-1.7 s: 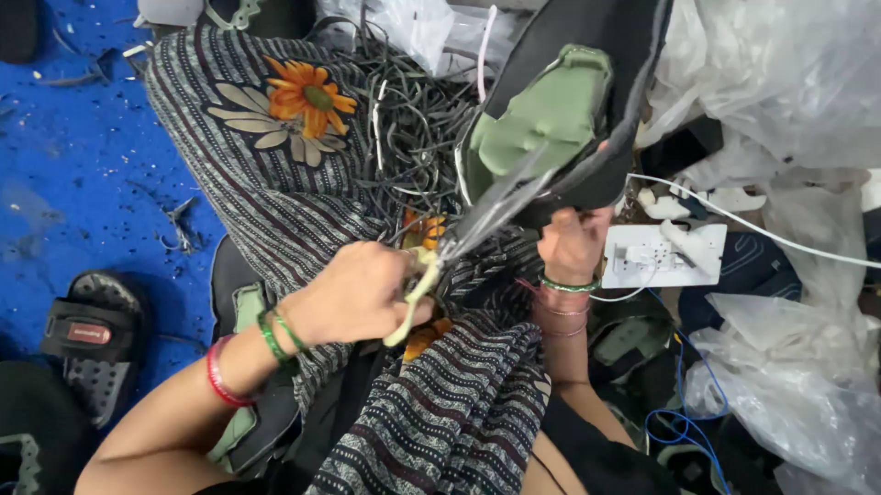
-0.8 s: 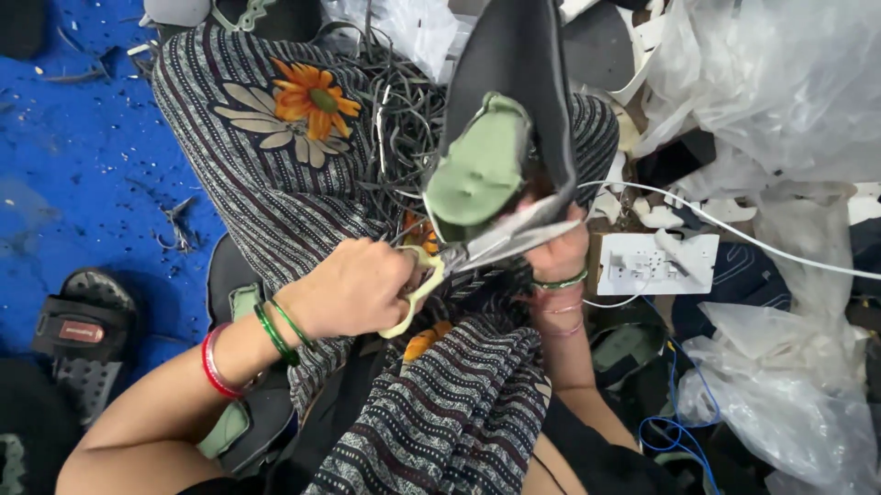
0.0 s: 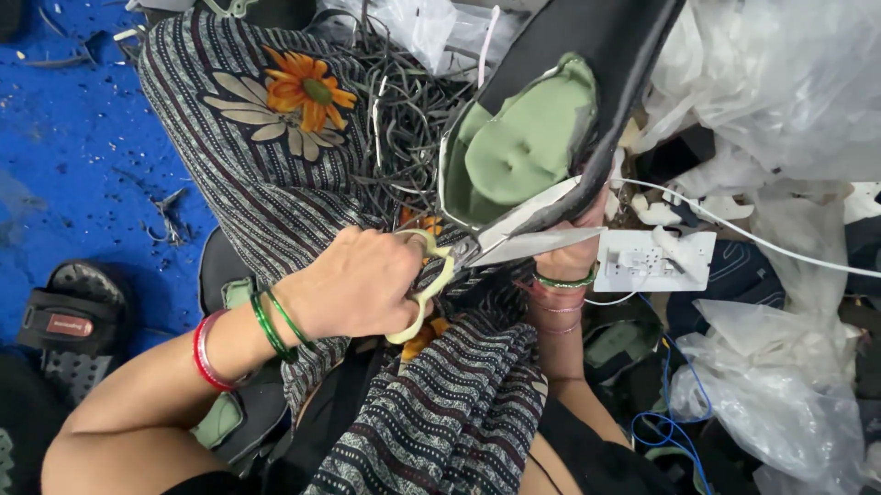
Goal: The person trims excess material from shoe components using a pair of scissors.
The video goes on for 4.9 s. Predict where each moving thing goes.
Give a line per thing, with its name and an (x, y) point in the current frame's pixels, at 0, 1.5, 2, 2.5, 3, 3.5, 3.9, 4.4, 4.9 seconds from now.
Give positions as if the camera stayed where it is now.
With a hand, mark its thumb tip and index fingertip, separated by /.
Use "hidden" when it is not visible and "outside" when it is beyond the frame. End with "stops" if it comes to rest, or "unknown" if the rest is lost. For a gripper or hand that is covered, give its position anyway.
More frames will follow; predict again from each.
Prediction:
scissors with pale yellow handles: (468, 250) (473, 236) (461, 228) (449, 234) (440, 220) (412, 210) (401, 193) (436, 236) (422, 243)
black shoe upper with green tongue: (553, 117) (559, 126) (537, 144) (525, 153) (502, 150) (509, 148) (522, 150) (543, 112) (496, 108)
left hand: (413, 302)/(391, 271) (451, 293)/(426, 271) (446, 296)/(452, 270) (445, 302)/(454, 292) (438, 290)/(456, 282) (406, 283)/(426, 280) (376, 281)/(407, 274) (417, 310)/(428, 308) (428, 317)/(435, 295)
right hand: (550, 217)/(600, 160) (517, 221)/(580, 168) (499, 232)/(547, 184) (497, 242)/(538, 190) (498, 249)/(525, 196) (514, 244)/(531, 205) (536, 241)/(542, 213) (563, 158)/(569, 125) (509, 149)/(531, 100)

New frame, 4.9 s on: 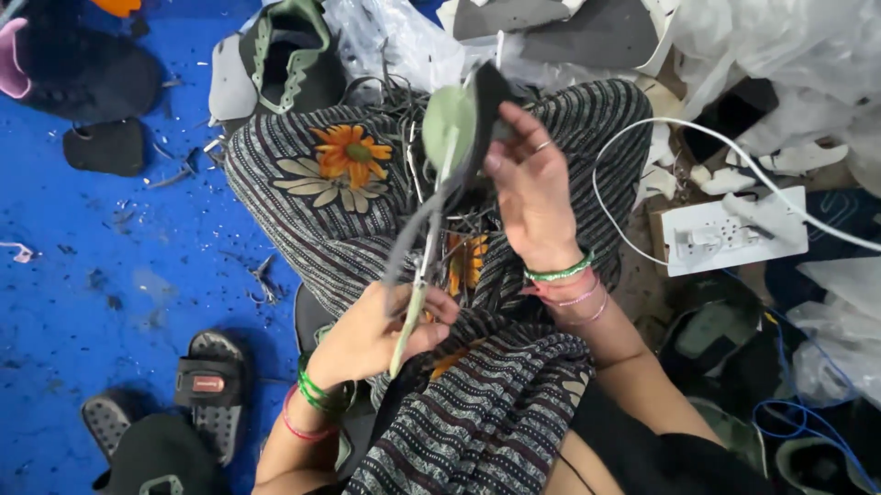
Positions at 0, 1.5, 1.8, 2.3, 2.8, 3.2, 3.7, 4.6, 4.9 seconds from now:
scissors with pale yellow handles: (425, 268) (454, 260) (459, 267) (403, 238) (310, 180) (337, 176) (390, 184) (463, 248) (457, 242)
black shoe upper with green tongue: (468, 127) (596, 64) (597, 66) (574, 72) (454, 151) (478, 169) (569, 103) (526, 131) (518, 121)
left hand: (441, 338)/(449, 315) (474, 313)/(476, 316) (467, 343)/(480, 332) (450, 277)/(458, 275) (407, 209)/(377, 247) (411, 221)/(369, 249) (406, 228)/(362, 235) (440, 303)/(442, 265) (434, 300)/(434, 259)
right hand: (488, 161)/(503, 108) (535, 142)/(609, 82) (543, 140)/(614, 78) (547, 153)/(589, 109) (560, 128)/(526, 106) (595, 120)/(521, 97) (574, 151)/(586, 108) (534, 199)/(545, 140) (559, 168)/(570, 112)

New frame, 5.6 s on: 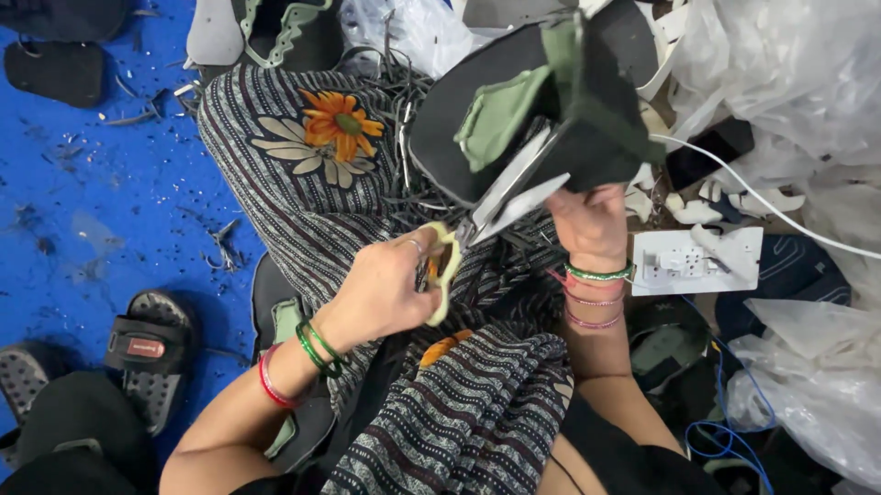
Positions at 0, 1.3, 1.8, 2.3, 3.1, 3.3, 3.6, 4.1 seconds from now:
scissors with pale yellow handles: (468, 230) (465, 221) (464, 209) (351, 143) (345, 106) (318, 106) (303, 108) (306, 116)
black shoe upper with green tongue: (534, 113) (543, 116) (545, 116) (541, 165) outside outside stops
black shoe upper with green tongue: (292, 33) (292, 33) (292, 33) (292, 33) (292, 33) (292, 33) (277, 10) outside
left hand: (434, 289)/(438, 244) (434, 276)/(432, 249) (443, 264)/(441, 248) (410, 221)/(368, 171) (377, 141)/(358, 149) (364, 133)/(344, 145) (356, 141)/(337, 141) (357, 136)/(328, 125)
right hand: (557, 195)/(582, 145) (529, 205)/(557, 163) (521, 198)/(553, 150) (670, 160)/(628, 122) outside unknown

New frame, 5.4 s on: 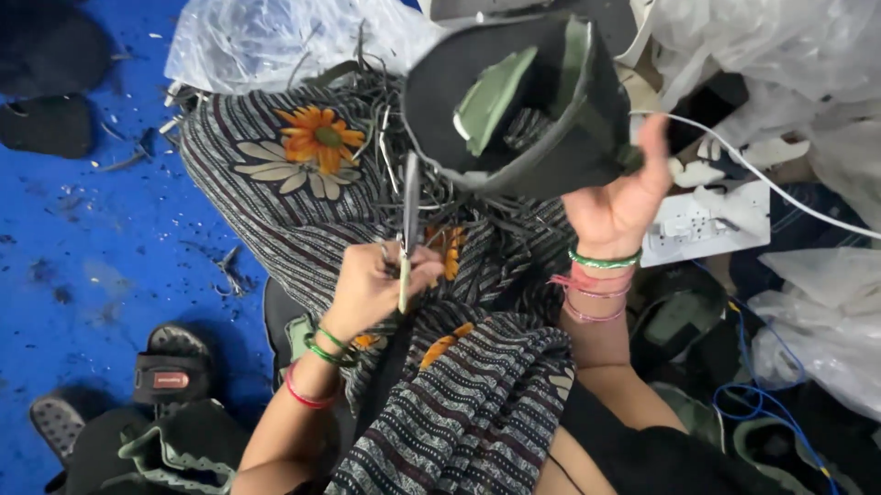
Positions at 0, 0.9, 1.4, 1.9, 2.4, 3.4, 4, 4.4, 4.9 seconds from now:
scissors with pale yellow handles: (407, 245) (423, 249) (437, 237) (395, 228) (454, 250) (456, 233) (458, 231) stops
black shoe upper with green tongue: (523, 107) (499, 126) (496, 125) (527, 111) (486, 130) (478, 110) (481, 108) (526, 89) (505, 95)
left hand: (435, 271)/(432, 262) (394, 285)/(379, 252) (404, 266)/(395, 252) (407, 250)/(403, 222) (438, 283)/(425, 242) (420, 275)/(414, 251) (433, 278)/(412, 244) (428, 277)/(424, 270) (434, 274)/(418, 260)
right hand: (654, 125)/(614, 83) (661, 112)/(585, 98) (633, 98)/(585, 87) (524, 96)/(513, 75) (564, 156)/(549, 114) (590, 150)/(563, 140) (597, 149)/(574, 138) (620, 140)/(601, 120) (613, 153)/(601, 120)

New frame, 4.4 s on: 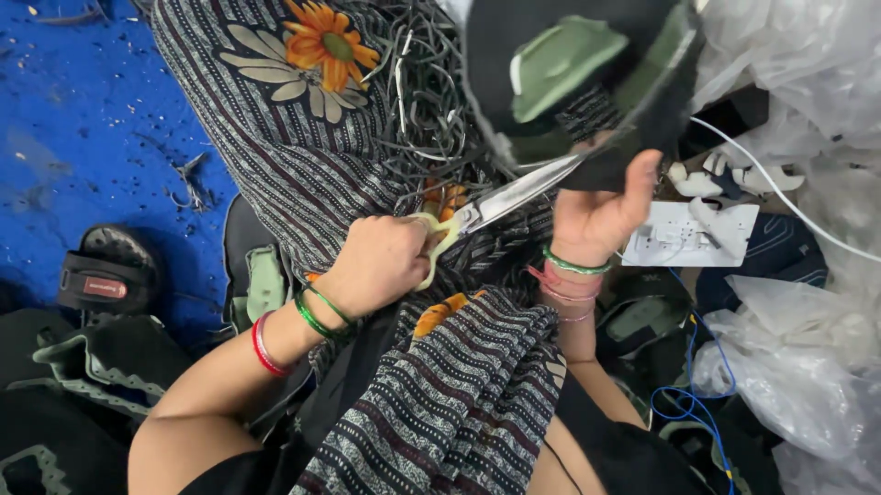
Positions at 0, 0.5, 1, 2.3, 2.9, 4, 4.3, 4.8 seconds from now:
black shoe upper with green tongue: (578, 83) (558, 84) (555, 86) (560, 97) (551, 97) (544, 103) (544, 100) (530, 99)
left hand: (422, 258)/(418, 248) (433, 257)/(417, 239) (441, 265)/(429, 250) (446, 282)/(415, 262) (448, 288)/(420, 266) (413, 258)/(417, 233) (421, 262)/(413, 245) (429, 266)/(419, 242)
right hand: (654, 159)/(638, 133) (648, 171)/(640, 134) (631, 172)/(629, 130) (620, 177)/(619, 128) (602, 191)/(602, 142) (563, 194)/(584, 151) (555, 194)/(585, 142) (547, 198)/(567, 158)

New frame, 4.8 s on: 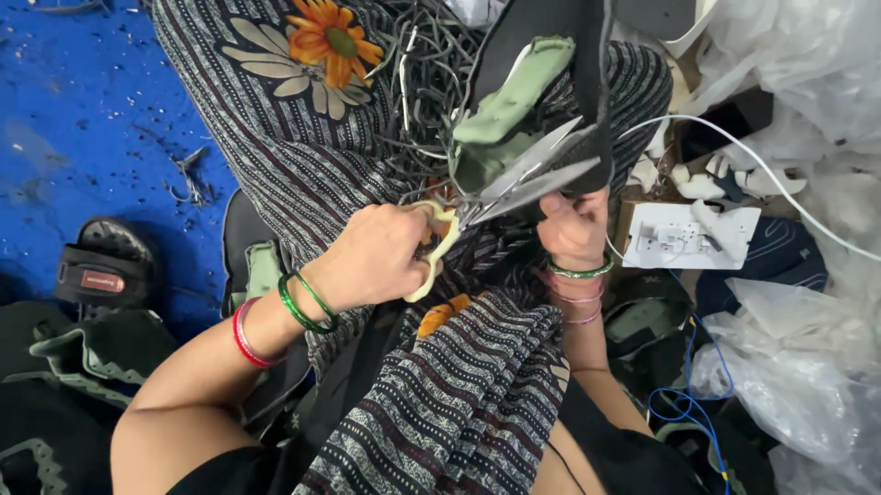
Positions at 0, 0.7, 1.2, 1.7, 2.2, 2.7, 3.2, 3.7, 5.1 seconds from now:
scissors with pale yellow handles: (471, 214) (467, 208) (462, 203) (467, 202) (463, 200) (457, 210) (457, 208) (451, 202) (354, 73)
black shoe upper with green tongue: (537, 99) (526, 96) (548, 93) (535, 95) (541, 93) (531, 96) (553, 85) (549, 88) (525, 81)
left hand: (430, 264)/(421, 240) (436, 270)/(415, 228) (425, 254)/(423, 242) (423, 251)/(419, 233) (434, 250)/(417, 213) (423, 252)/(416, 243) (418, 252)/(407, 235) (441, 253)/(423, 243) (449, 103)/(437, 118)
right hand: (549, 200)/(571, 161) (548, 197)/(565, 153) (544, 189)/(568, 166) (525, 193)/(544, 152) (531, 191)/(554, 153) (528, 198)/(553, 145) (538, 185)/(562, 146) (524, 184)/(558, 135) (659, 154)/(618, 102)

